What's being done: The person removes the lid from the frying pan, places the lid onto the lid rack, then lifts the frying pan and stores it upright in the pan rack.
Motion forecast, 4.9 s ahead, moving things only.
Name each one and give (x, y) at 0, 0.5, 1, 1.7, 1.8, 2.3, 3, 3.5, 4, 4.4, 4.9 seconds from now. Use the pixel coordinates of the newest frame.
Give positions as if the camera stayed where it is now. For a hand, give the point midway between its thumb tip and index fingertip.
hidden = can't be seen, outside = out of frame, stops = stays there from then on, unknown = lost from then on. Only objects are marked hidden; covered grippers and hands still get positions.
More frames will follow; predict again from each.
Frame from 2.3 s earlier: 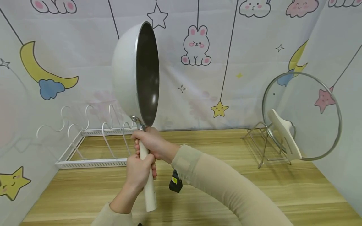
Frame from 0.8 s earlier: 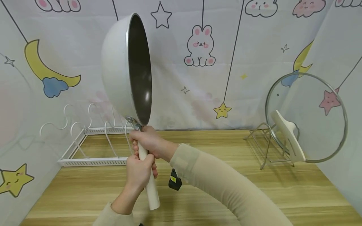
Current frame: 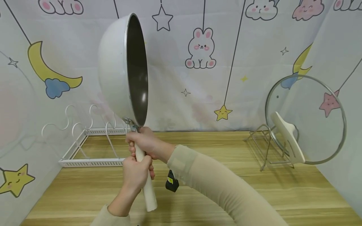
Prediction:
white frying pan: (126, 80) (122, 79) (119, 79) (117, 79) (116, 78) (112, 78) (109, 80) (106, 79) (101, 78) (103, 78) (99, 78)
left hand: (148, 159) (147, 158) (144, 157) (143, 158) (143, 157) (140, 158) (136, 159) (132, 159) (131, 159) (130, 159) (128, 159)
right hand: (127, 141) (124, 141) (122, 141) (121, 141) (120, 142) (117, 142) (114, 143) (112, 144) (110, 144) stops

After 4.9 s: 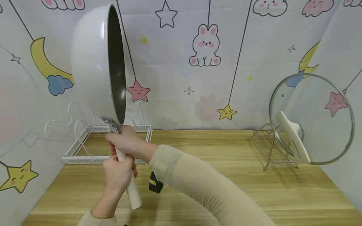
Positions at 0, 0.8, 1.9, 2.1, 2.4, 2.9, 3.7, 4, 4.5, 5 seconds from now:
white frying pan: (102, 75) (98, 76) (94, 78) (93, 78) (95, 80) (96, 82) (100, 87) (101, 89) (103, 92) (104, 94)
left hand: (131, 158) (127, 158) (122, 160) (122, 160) (120, 161) (119, 160) (114, 163) (114, 164) (113, 166) (111, 169)
right hand: (110, 143) (107, 145) (100, 146) (99, 146) (97, 146) (96, 146) (94, 147) (93, 148) stops

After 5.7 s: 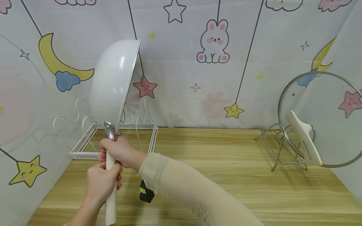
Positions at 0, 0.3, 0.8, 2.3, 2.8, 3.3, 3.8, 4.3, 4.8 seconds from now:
white frying pan: (112, 95) (112, 96) (113, 97) (115, 103) (115, 105) (116, 107) (117, 109) (118, 111) (118, 112)
left hand: (118, 168) (119, 167) (120, 169) (122, 171) (122, 173) (122, 174) (123, 176) stops
right hand: (102, 149) (102, 149) (103, 151) (104, 155) (104, 156) (105, 158) (105, 159) stops

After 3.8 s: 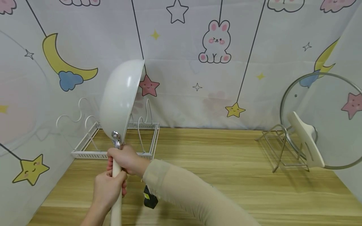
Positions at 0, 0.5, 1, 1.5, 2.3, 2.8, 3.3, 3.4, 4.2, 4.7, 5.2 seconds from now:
white frying pan: (119, 109) (120, 110) (121, 112) (121, 114) (122, 116) (123, 117) (124, 119) stops
left hand: (124, 176) (124, 178) (125, 177) (125, 178) (126, 180) (126, 180) (128, 182) stops
right hand: (107, 158) (108, 159) (109, 160) (109, 161) (110, 163) (111, 164) (113, 166) stops

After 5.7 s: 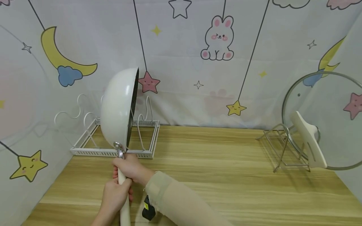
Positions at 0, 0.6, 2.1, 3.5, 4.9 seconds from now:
white frying pan: (119, 117) (116, 117) (112, 116) stops
left hand: (130, 181) (129, 181) (128, 180) (123, 177) (119, 169)
right hand: (112, 165) (110, 166) (107, 164) (114, 163) (121, 165)

